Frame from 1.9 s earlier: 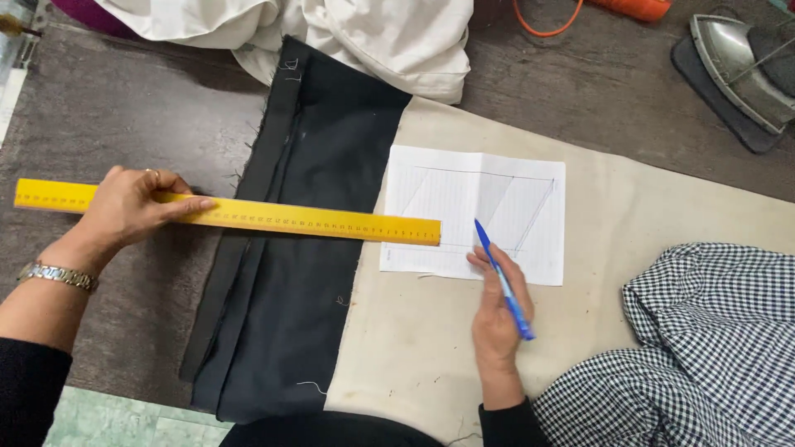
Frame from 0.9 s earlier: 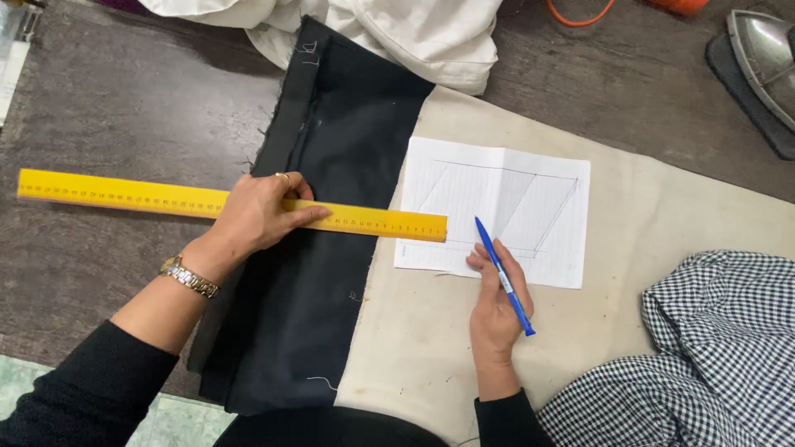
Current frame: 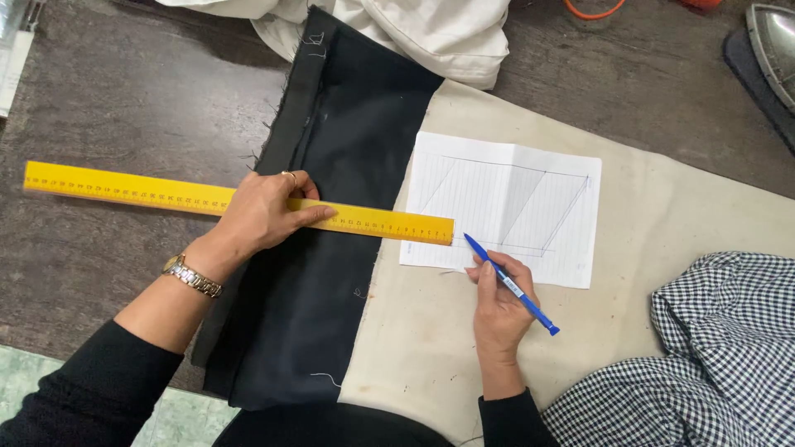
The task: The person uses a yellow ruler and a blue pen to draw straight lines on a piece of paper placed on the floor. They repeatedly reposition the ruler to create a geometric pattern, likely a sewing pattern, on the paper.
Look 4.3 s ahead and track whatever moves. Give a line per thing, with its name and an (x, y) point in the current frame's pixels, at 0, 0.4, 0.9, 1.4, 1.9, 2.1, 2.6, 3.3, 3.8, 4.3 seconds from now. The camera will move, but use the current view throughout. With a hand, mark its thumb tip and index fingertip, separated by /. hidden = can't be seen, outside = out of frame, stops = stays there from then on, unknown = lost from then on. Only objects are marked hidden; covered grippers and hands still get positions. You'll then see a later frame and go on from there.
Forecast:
yellow ruler: (238, 204) (237, 205) (236, 204) (241, 195) (242, 194) (241, 195) (241, 195) (243, 193) (267, 108) (286, 99)
blue pen: (511, 284) (507, 286) (508, 288) (506, 287) (507, 286) (506, 286) (502, 283) (506, 284) (551, 236) (548, 200)
left hand: (331, 216)/(312, 206) (329, 216)/(311, 205) (329, 216)/(311, 205) (329, 205)/(313, 195) (331, 207)/(314, 195) (332, 207)/(315, 195) (331, 206)/(314, 196) (332, 207)/(315, 197) (369, 120)/(342, 116) (379, 123)/(361, 114)
right hand: (487, 265)/(491, 256) (484, 267)/(483, 260) (485, 268)/(483, 264) (481, 265)/(482, 261) (482, 266)/(482, 262) (481, 265)/(482, 262) (479, 261)/(479, 256) (478, 263)/(479, 257) (526, 214)/(528, 203) (526, 180)/(525, 175)

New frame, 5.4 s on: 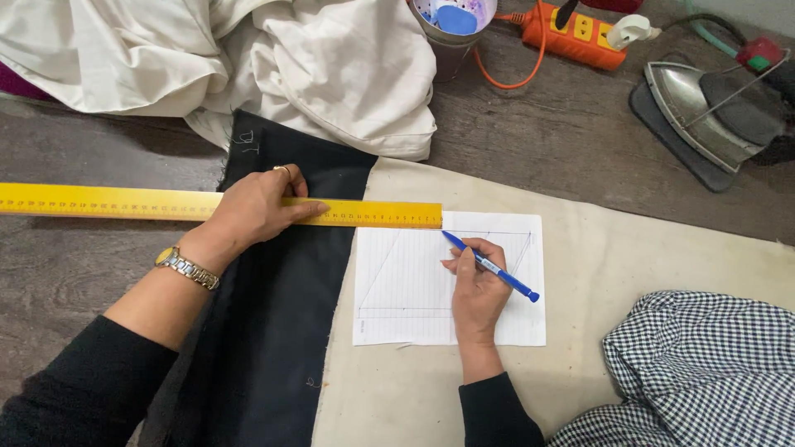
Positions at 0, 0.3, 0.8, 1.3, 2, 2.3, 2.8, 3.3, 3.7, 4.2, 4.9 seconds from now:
yellow ruler: (216, 206) (218, 206) (210, 217) (199, 271) (231, 371) (230, 369) (233, 365) (229, 366) (174, 310) (155, 318) (253, 355)
blue pen: (489, 266) (490, 265) (506, 267) (546, 343) (462, 345) (460, 345) (464, 341) (490, 339) (559, 316) (532, 438) (482, 411)
white paper with pattern drawing: (448, 278) (448, 278) (448, 278) (448, 278) (448, 278) (448, 278) (448, 278) (448, 278) (448, 273) (437, 303) (426, 307)
left hand: (327, 212)/(302, 202) (328, 213)/(302, 203) (320, 209)/(300, 202) (187, 200)/(196, 210) (274, 317)/(261, 320) (274, 312)/(261, 319) (278, 309)/(265, 314) (275, 312)/(263, 319) (195, 264)/(194, 271) outside (226, 367)/(197, 402)
right hand: (466, 250)/(463, 246) (467, 250)/(464, 244) (486, 252)/(480, 247) (532, 316)/(528, 296) (428, 331)/(426, 324) (428, 330)/(425, 325) (431, 327)/(428, 322) (460, 321)/(454, 311) (523, 304)/(551, 294) (503, 405)/(525, 396) (449, 414)/(457, 387)

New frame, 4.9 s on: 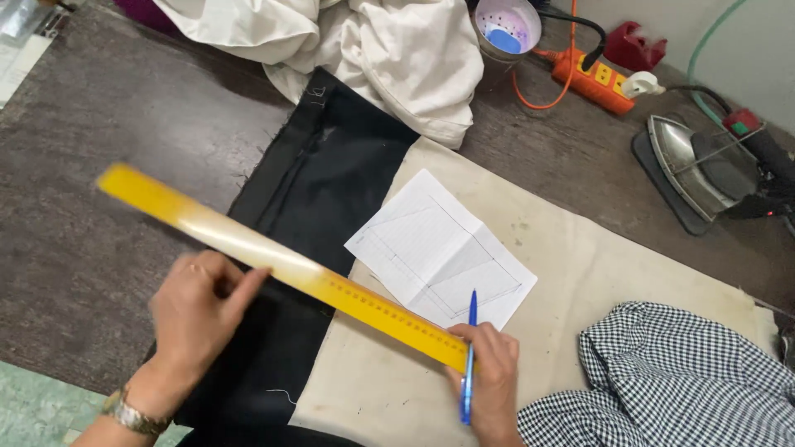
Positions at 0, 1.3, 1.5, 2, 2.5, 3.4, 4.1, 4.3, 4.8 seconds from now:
yellow ruler: (288, 267) (290, 322) (296, 318) (293, 313) stops
blue pen: (470, 358) (481, 264) stops
left hand: (263, 272)/(233, 294) (356, 307)/(353, 272) (356, 304)/(356, 278) (349, 300)/(370, 278) (358, 301)/(375, 281) (356, 299)/(374, 280) (355, 299)/(375, 280) (356, 298)/(375, 279) (375, 301)/(385, 293)
right hand: (440, 359)/(451, 334) (451, 261)/(470, 236) stops

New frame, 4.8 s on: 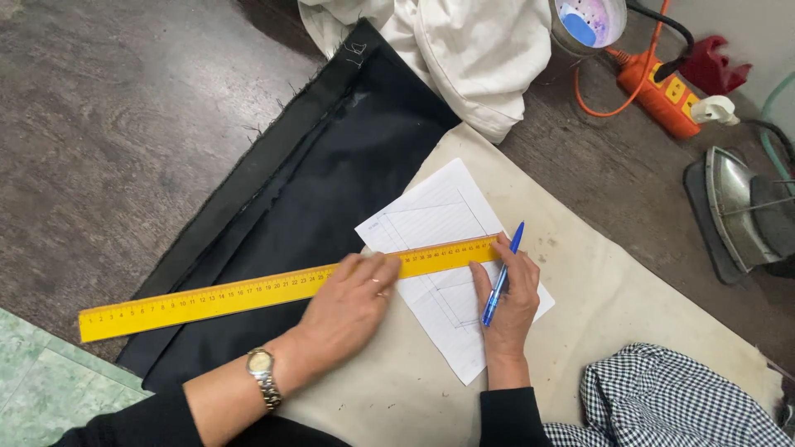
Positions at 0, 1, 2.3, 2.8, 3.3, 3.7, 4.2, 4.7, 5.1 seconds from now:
blue pen: (503, 274) (471, 236) (495, 226) (508, 224) (521, 221) (534, 220) (545, 219) (523, 270) (510, 278)
left hand: (385, 294)/(396, 287) (452, 300)/(448, 281) (455, 301)/(461, 277) (454, 301)/(461, 276) (453, 303)/(459, 278) (453, 302)/(459, 277) (455, 301)/(458, 278) (414, 299)/(430, 287) (357, 298)/(365, 285)
right hand: (476, 264)/(495, 244) (441, 244)/(437, 243) (468, 232)/(460, 236) (482, 227)/(475, 233) (496, 227)/(486, 232) (507, 225)/(500, 230) (519, 225)/(509, 229) (515, 255)/(506, 238) (489, 264)/(498, 246)

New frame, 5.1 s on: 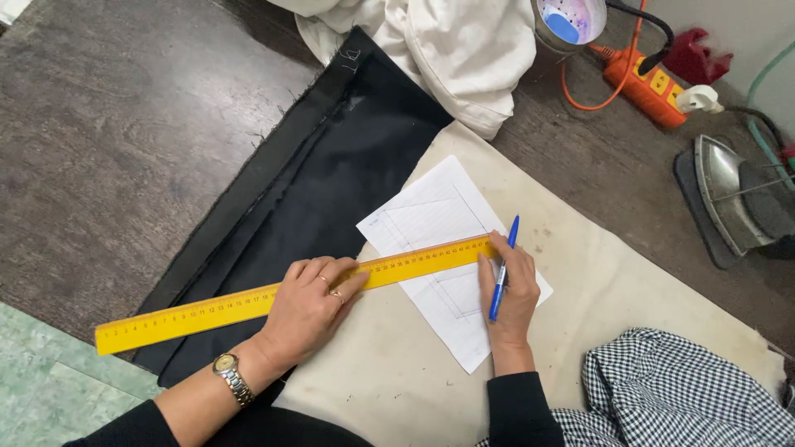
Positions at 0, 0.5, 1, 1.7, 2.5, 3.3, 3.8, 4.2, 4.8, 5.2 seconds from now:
blue pen: (504, 268) (506, 266) (505, 266) (504, 264) (503, 264) (503, 264) (504, 266) (485, 246) (452, 223) (457, 222)
left hand: (358, 293)/(364, 280) (360, 286)/(376, 273) (357, 283)/(377, 269) (359, 285)/(376, 269) (359, 283)/(376, 269) (435, 290)/(449, 270) (430, 277)/(446, 260) (440, 286)/(447, 273) stops
right hand: (484, 256)/(492, 238) (479, 255)/(496, 238) (478, 254)/(495, 237) (478, 252)/(494, 235) (479, 252)/(494, 237) (478, 252)/(494, 237) (478, 253)/(494, 239) (461, 233)/(448, 225) (422, 230)/(419, 231) (429, 225)/(426, 229)

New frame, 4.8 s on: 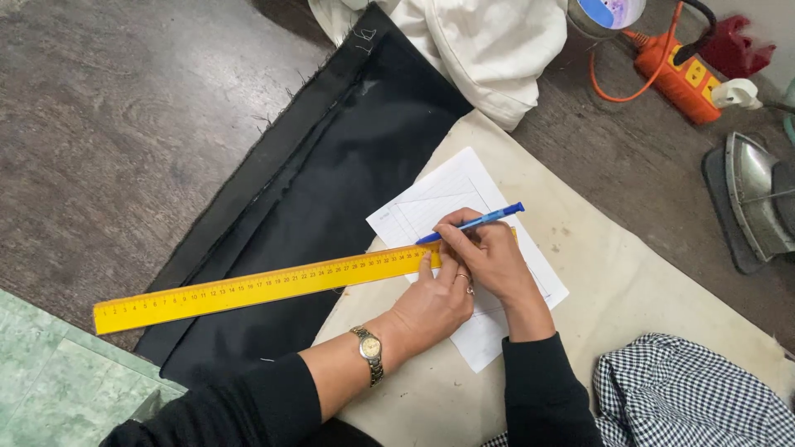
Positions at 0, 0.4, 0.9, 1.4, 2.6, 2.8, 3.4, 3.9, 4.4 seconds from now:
yellow ruler: (306, 279) (305, 280) (304, 281) (303, 280) (303, 280) (303, 280) (300, 280) (298, 292) (395, 109)
blue pen: (471, 223) (476, 221) (492, 218) (510, 217) (546, 211) (546, 211) (575, 232) (528, 277) (435, 343)
left hand: (459, 291)/(459, 279) (460, 288)/(460, 275) (461, 285)/(465, 267) (461, 286)/(466, 267) (461, 286)/(466, 266) (460, 286)/(465, 267) (448, 286)/(458, 271) (356, 293)/(345, 288) (430, 83)/(397, 12)
right hand: (439, 229)/(434, 229) (446, 224)/(442, 228) (463, 220)/(457, 227) (480, 216)/(474, 224) (515, 211)/(507, 218) (517, 209)/(509, 217) (553, 209)/(539, 207) (520, 261)/(517, 238) (412, 311)/(429, 313)

